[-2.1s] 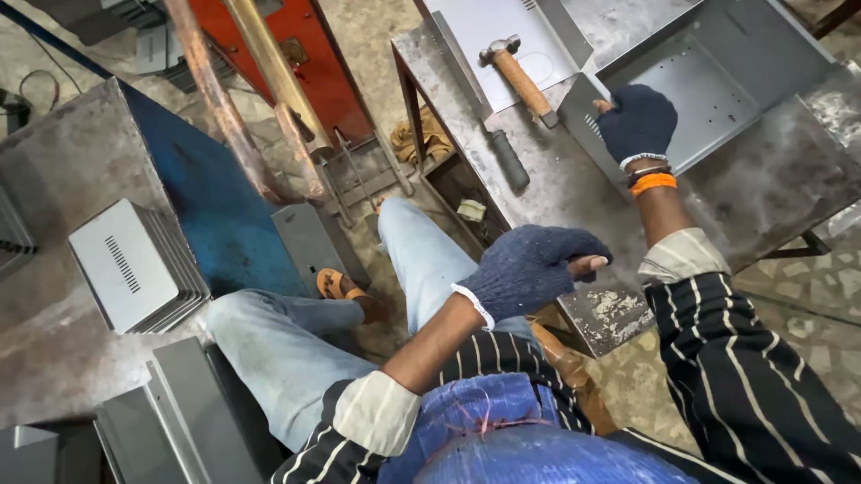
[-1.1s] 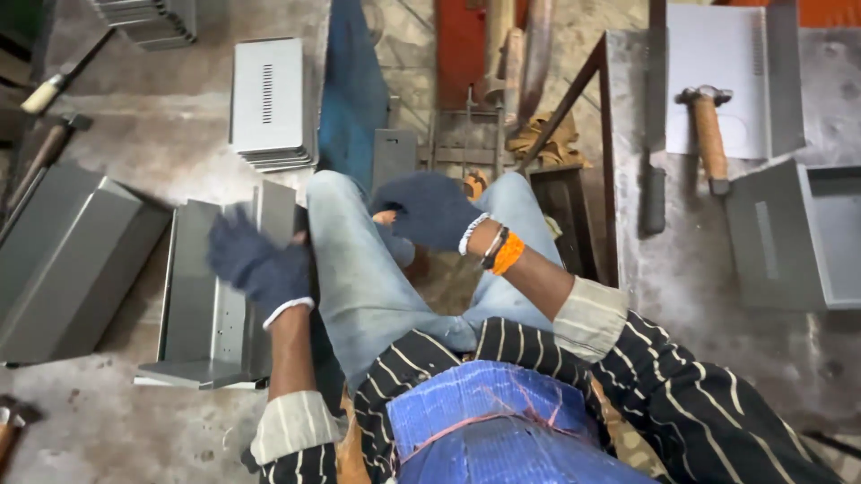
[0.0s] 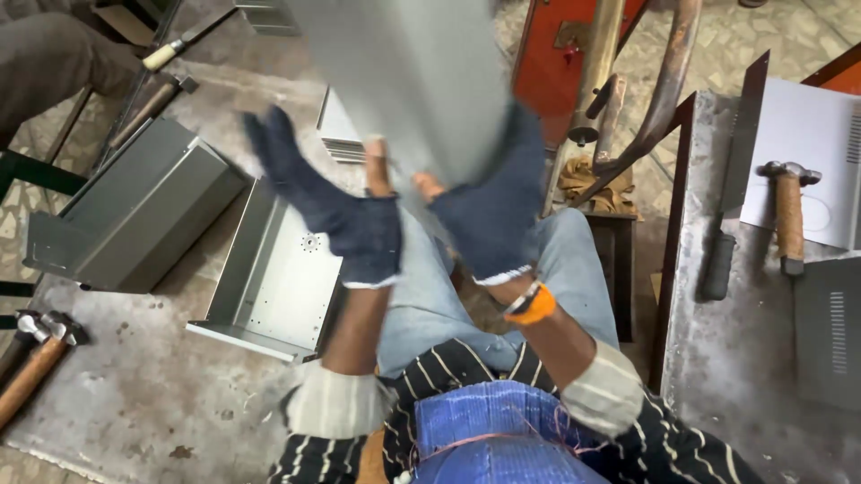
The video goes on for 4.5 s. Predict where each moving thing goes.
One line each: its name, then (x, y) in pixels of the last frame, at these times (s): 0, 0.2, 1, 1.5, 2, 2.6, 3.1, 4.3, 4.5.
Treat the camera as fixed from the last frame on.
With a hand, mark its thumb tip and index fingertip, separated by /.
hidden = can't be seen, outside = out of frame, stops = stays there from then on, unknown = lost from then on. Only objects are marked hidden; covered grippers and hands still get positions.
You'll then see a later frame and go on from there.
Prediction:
gray sheet-metal chassis: (410, 81) (603, 116) (784, 199) (637, 134) (653, 136) (653, 105) (666, 126) (649, 128) (651, 128)
small vented metal end panel: (334, 118) (334, 118) (334, 118) (334, 118) (334, 118) (357, 87) (358, 54) (495, 185) (495, 181)
left hand: (373, 137)/(271, 122) (476, 164)/(417, 137) (674, 233)/(669, 219) (570, 256)/(573, 220) (486, 175)/(515, 177) (384, 122)/(368, 104) (307, 87)/(316, 82) (472, 175)/(501, 186) (474, 169)/(504, 182)
right hand: (412, 181)/(507, 100) (537, 185)/(643, 125) (727, 262)/(695, 217) (613, 215)/(607, 189) (585, 206)/(588, 190) (585, 211)/(585, 193) (595, 217)/(599, 203) (606, 213)/(593, 196) (603, 213)/(592, 197)

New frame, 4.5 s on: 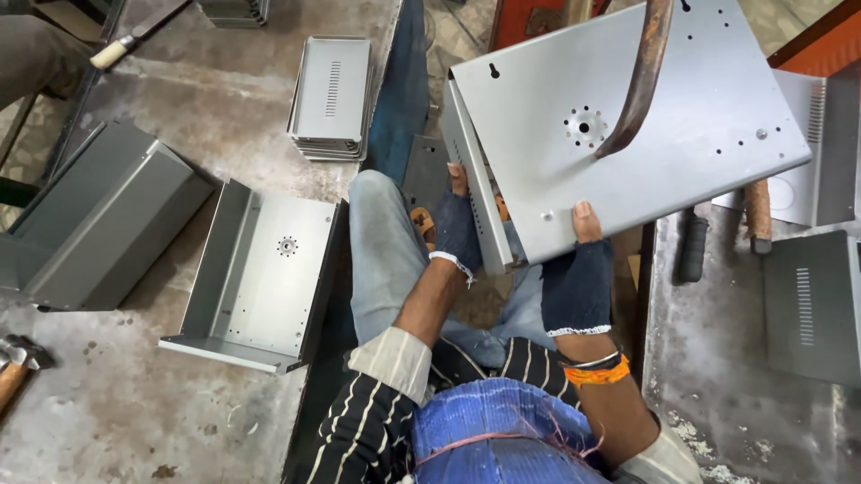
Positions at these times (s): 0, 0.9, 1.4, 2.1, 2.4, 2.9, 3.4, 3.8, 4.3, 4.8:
gray sheet-metal chassis: (632, 124) (640, 123) (709, 94) (716, 95) (718, 96) (712, 71) (688, 104) (663, 99) (680, 94) (685, 86)
small vented metal end panel: (474, 177) (490, 168) (563, 107) (570, 103) (569, 103) (569, 82) (574, 174) (616, 194) (626, 191) (637, 187)
left hand: (452, 166)/(484, 177) (537, 269)/(480, 169) (584, 205)/(532, 102) (583, 192)/(541, 88) (584, 189)/(542, 87) (579, 189)/(540, 91) (511, 108)/(505, 78) (528, 134)/(550, 94) (542, 134)/(568, 107) (538, 134)/(565, 113)
right hand: (585, 211)/(573, 193) (595, 209)/(587, 191) (655, 154)/(645, 140) (654, 137)/(649, 125) (652, 136)/(649, 123) (645, 141)/(651, 126) (679, 182)/(676, 163) (727, 169)/(707, 145) (747, 159)/(735, 136) (756, 144)/(743, 113)

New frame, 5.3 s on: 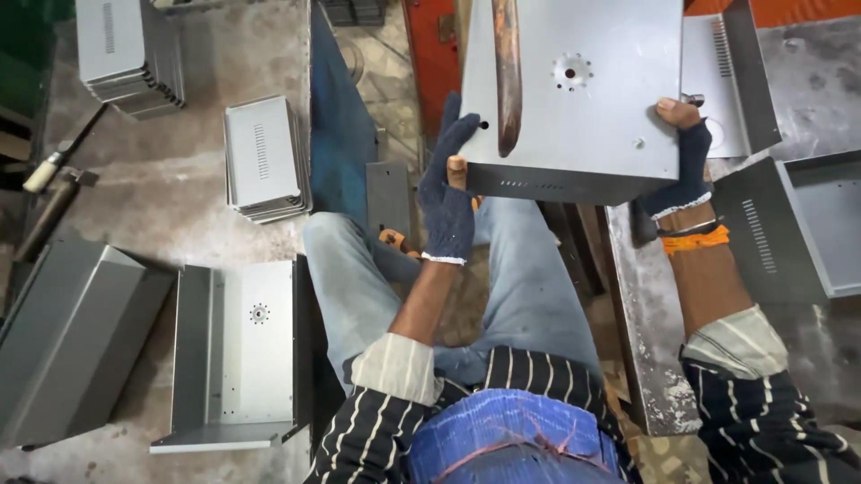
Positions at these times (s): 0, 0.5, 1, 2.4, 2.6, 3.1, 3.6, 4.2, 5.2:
gray sheet-metal chassis: (576, 67) (585, 72) (591, 63) (570, 65) (550, 67) (511, 56) (461, 59) (554, 123) (640, 114)
small vented metal end panel: (558, 186) (559, 188) (570, 186) (564, 194) (540, 199) (495, 185) (441, 191) (493, 213) (485, 168)
left hand: (456, 153)/(477, 119) (458, 155)/(480, 123) (467, 159)/(487, 123) (490, 195)/(456, 142) (467, 191)/(439, 142) (416, 175)/(399, 147) (362, 170)/(357, 161) (466, 175)/(433, 161) (497, 169)/(477, 98)
right hand: (669, 109)/(643, 104) (675, 120)/(643, 107) (679, 119)/(650, 84) (669, 111)/(641, 105) (653, 121)/(628, 107) (595, 119)/(565, 112) (544, 122)/(519, 115) (617, 170)/(613, 155) (535, 92)/(569, 109)

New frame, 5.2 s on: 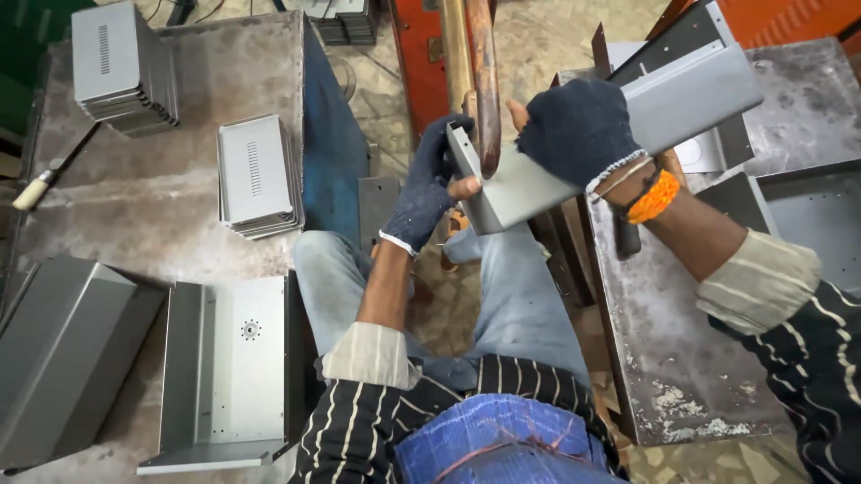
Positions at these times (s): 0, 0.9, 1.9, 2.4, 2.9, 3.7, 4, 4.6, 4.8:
gray sheet-metal chassis: (612, 128) (618, 132) (611, 132) (623, 137) (487, 230) (386, 176) (361, 155) stops
small vented metal end panel: (471, 181) (474, 190) (470, 183) (480, 196) (481, 241) (517, 215) (503, 195) stops
left hand: (481, 182)/(461, 117) (483, 197)/(462, 136) (470, 161)/(466, 118) (409, 150)/(480, 141) (373, 210)/(398, 197) (471, 161)/(445, 171) (446, 135)/(422, 142) (447, 130)/(430, 131) (446, 131)/(430, 133)
right hand: (514, 110)/(547, 124) (514, 122)/(543, 139) (523, 120)/(540, 123) (525, 144)/(546, 150) (578, 180)/(583, 209) (525, 225)/(531, 164) (490, 213)/(513, 144) stops

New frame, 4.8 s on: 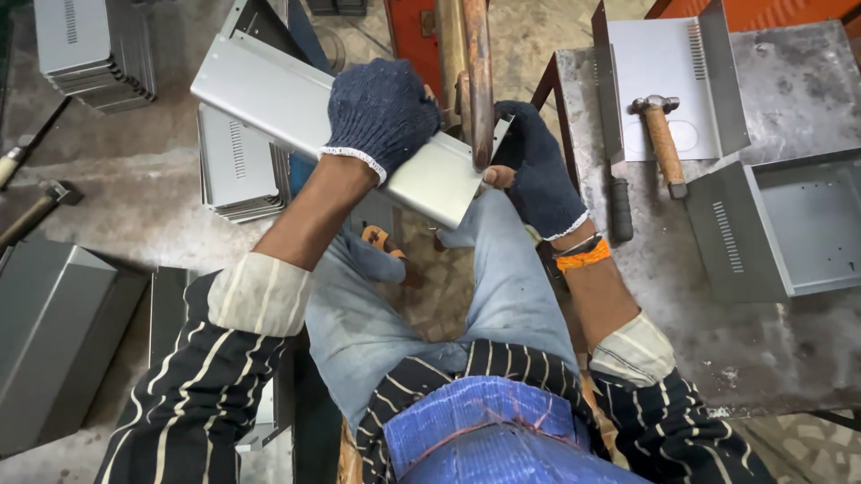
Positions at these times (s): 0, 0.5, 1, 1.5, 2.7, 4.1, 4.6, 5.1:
small vented metal end panel: (490, 164) (491, 164) (491, 162) (491, 137) (491, 134) (496, 126) stops
left hand: (431, 99)/(414, 102) (434, 99)/(412, 102) (431, 98)/(412, 102) (428, 77)/(409, 81) (430, 78)/(412, 80) (434, 76)/(417, 77) (436, 73)/(416, 75) (438, 77)/(423, 79)
right hand: (474, 179)/(495, 115) (477, 172)/(494, 112) (478, 173)/(489, 114) (505, 103)/(489, 88) (506, 103)/(490, 88) (508, 98)/(493, 84) (507, 97)/(491, 84) (507, 106)/(497, 86)

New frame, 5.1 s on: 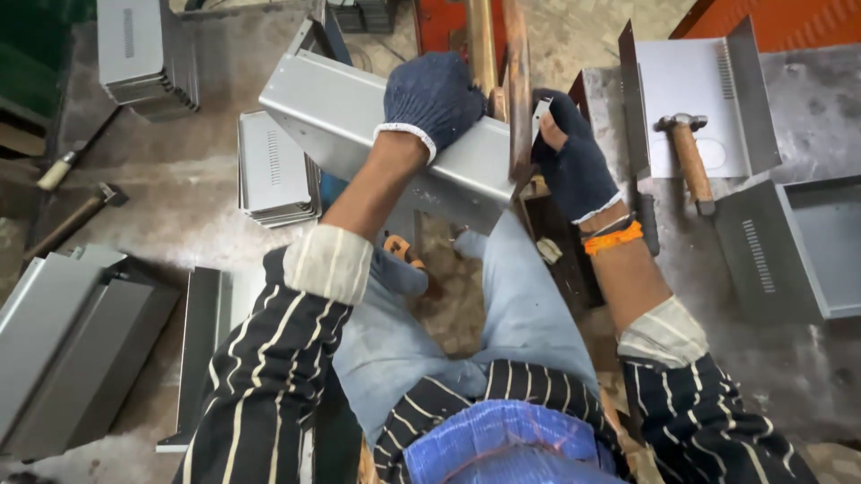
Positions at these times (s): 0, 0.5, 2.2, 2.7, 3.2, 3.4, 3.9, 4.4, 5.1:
gray sheet-metal chassis: (390, 137) (398, 149) hidden outside outside outside outside outside hidden
small vented metal end panel: (531, 141) (533, 173) hidden outside outside outside hidden hidden hidden
gray sheet-metal chassis: (213, 323) (213, 323) (213, 323) (213, 323) (213, 323) (213, 323) (213, 323) (213, 323) (175, 433)
left hand: (476, 98)/(460, 99) (479, 123)/(459, 126) outside/(854, 420) (847, 428)/(810, 403) (807, 403)/(775, 385) (815, 398)/(785, 380) (752, 359)/(744, 351) (330, 291)/(323, 277) (258, 385)/(230, 353)
right hand: (542, 125)/(532, 107) (552, 151)/(537, 127) unknown

